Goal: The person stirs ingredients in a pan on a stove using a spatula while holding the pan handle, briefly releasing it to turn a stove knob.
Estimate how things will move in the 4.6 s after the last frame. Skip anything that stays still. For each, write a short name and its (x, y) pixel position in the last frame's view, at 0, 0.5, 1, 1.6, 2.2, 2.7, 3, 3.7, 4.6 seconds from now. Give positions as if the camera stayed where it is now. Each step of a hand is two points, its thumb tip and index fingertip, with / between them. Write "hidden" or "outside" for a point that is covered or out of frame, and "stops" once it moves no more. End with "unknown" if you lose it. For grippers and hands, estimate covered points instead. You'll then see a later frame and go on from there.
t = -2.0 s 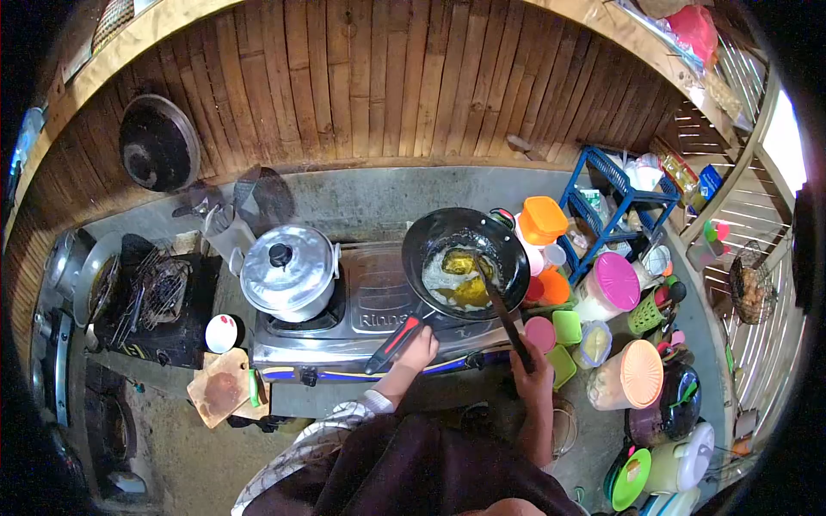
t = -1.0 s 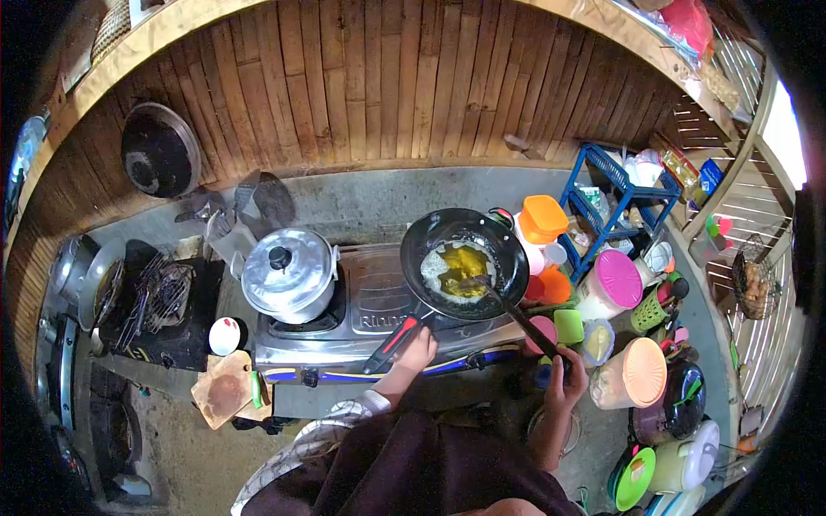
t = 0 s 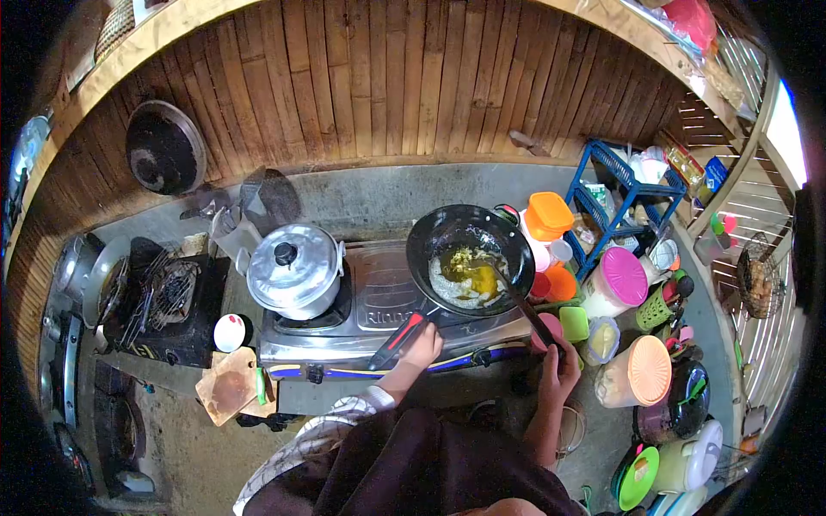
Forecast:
dark-handled spatula: (523, 304) (521, 321) (501, 303) (510, 305) (530, 319) (514, 313) (499, 300) (511, 304) (525, 318)
right hand: (553, 344)/(555, 334) (569, 364)/(569, 359) (517, 347)/(527, 332) (527, 349)/(534, 334) (580, 364)/(579, 357) (556, 358)/(558, 346) (515, 345)/(521, 331) (532, 346)/(537, 335) (570, 361)/(569, 356)

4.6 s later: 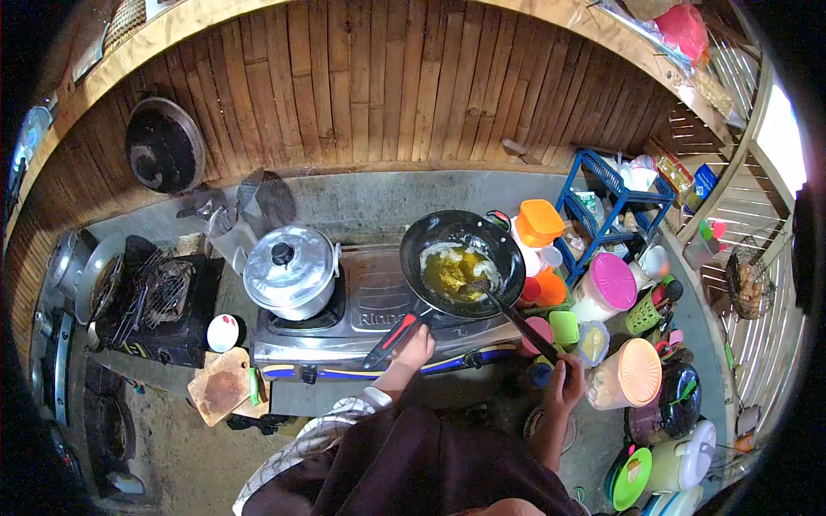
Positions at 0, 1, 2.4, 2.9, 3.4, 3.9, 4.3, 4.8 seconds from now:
dark-handled spatula: (516, 319) (488, 295) (511, 310) (497, 300) (508, 309) (517, 324) (512, 324) (498, 303)
right hand: (560, 360)/(560, 355) (504, 343)/(511, 328) (545, 358)/(547, 350) (512, 346)/(518, 331) (531, 352)/(536, 342) (570, 364)/(567, 360) (556, 362)/(556, 359) (528, 342)/(530, 334)

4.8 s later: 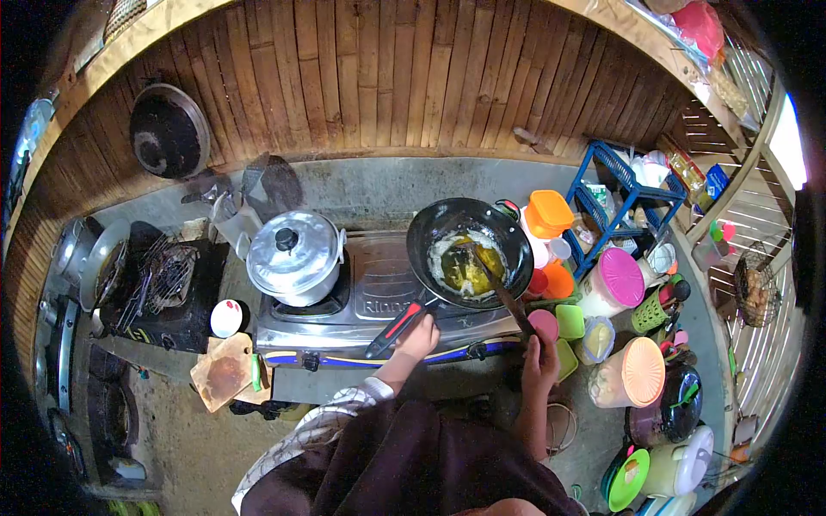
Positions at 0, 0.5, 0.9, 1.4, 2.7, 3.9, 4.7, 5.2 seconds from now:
dark-handled spatula: (505, 295) (502, 296) (525, 308) (535, 323) (496, 290) (525, 318) (502, 283) (524, 296)
right hand: (534, 337)/(536, 328) (522, 339)/(528, 326) (565, 352)/(564, 345) (599, 364)/(594, 356) (505, 329)/(517, 303) (562, 356)/(559, 334) (517, 316)/(519, 291) (542, 325)/(542, 307)

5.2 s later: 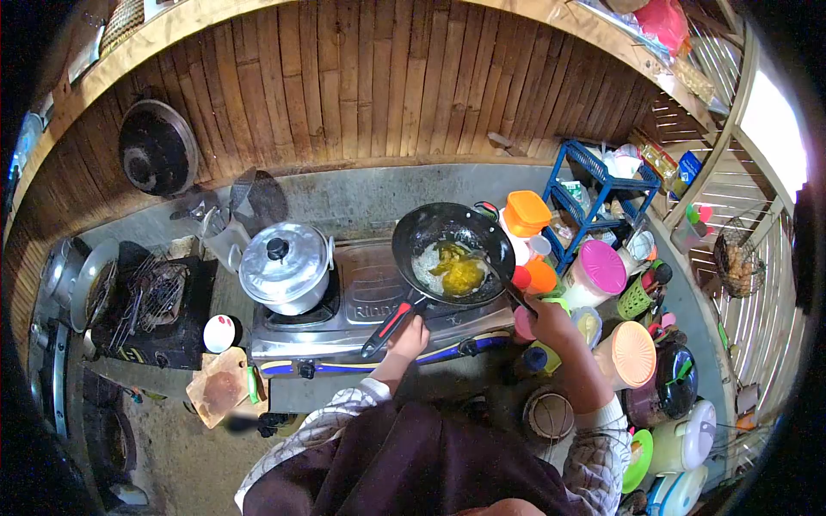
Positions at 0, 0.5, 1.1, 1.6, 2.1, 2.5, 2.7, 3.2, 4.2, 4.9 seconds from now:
dark-handled spatula: (508, 288) (519, 308) (496, 291) (483, 264) (505, 281) (504, 301) (496, 301) (477, 275) (509, 301) (523, 306)
right hand: (529, 313)/(527, 296) (567, 340)/(559, 319) (526, 325)/(515, 306) (505, 289)/(496, 270) (533, 309)/(527, 294) (533, 327)/(527, 316) (534, 335)/(535, 329) (500, 304)/(497, 283) (544, 333)/(539, 315) (565, 336)/(560, 317)

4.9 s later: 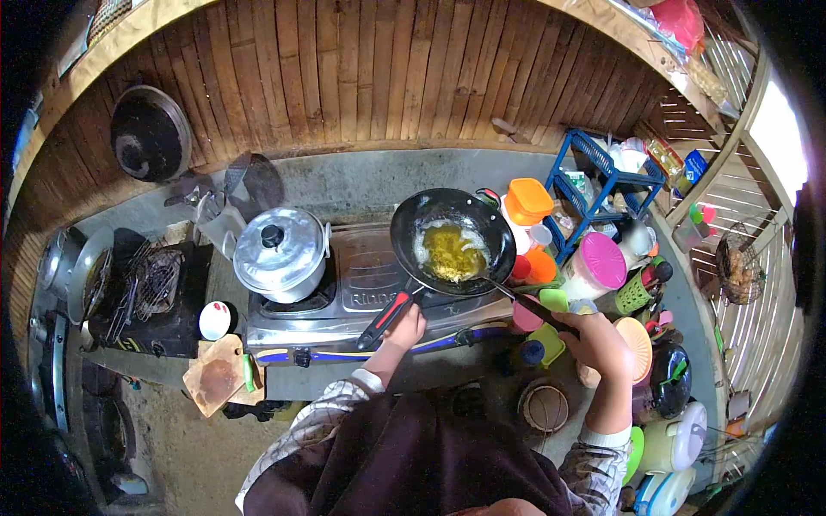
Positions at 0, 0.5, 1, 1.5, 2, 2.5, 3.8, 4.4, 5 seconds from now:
dark-handled spatula: (524, 302) (498, 288) (485, 261) (512, 285) (530, 299) (526, 306) (501, 275) (533, 300) (520, 298)
left hand: (422, 313)/(415, 310) (437, 346)/(440, 340) (358, 341)/(371, 343) (348, 326)/(360, 326) (355, 329)/(363, 330) (359, 334)/(363, 336) stops
right hand: (565, 335)/(561, 315) (526, 318)/(523, 301) (502, 289)/(502, 269) (528, 306)/(526, 287) (564, 328)/(560, 310) (557, 335)/(555, 316) (519, 300)/(518, 281) (569, 332)/(565, 315) (555, 333)/(554, 313)

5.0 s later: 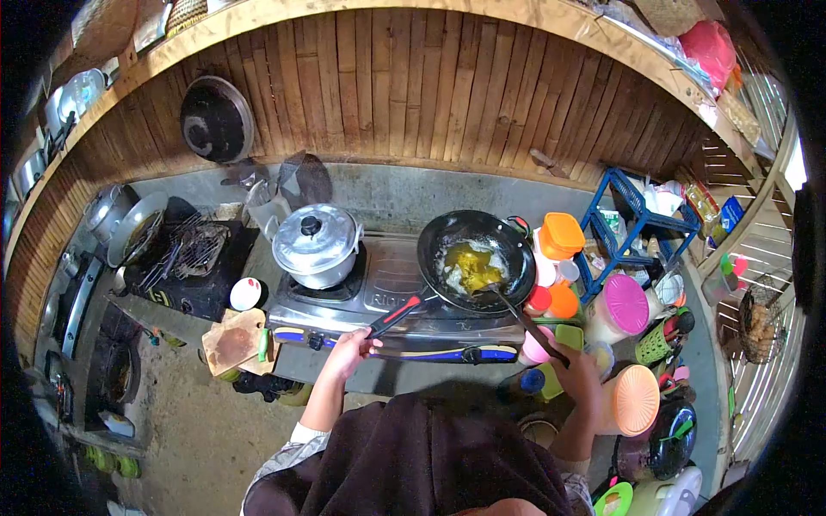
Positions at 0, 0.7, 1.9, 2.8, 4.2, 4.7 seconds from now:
dark-handled spatula: (524, 320) (500, 286) (533, 321) (518, 321) (524, 326) (526, 330)
right hand: (553, 360)/(555, 341) (517, 321)/(523, 307) (555, 365)/(561, 347) (538, 361)/(543, 342) (549, 363)/(554, 344) (554, 367)/(557, 348)

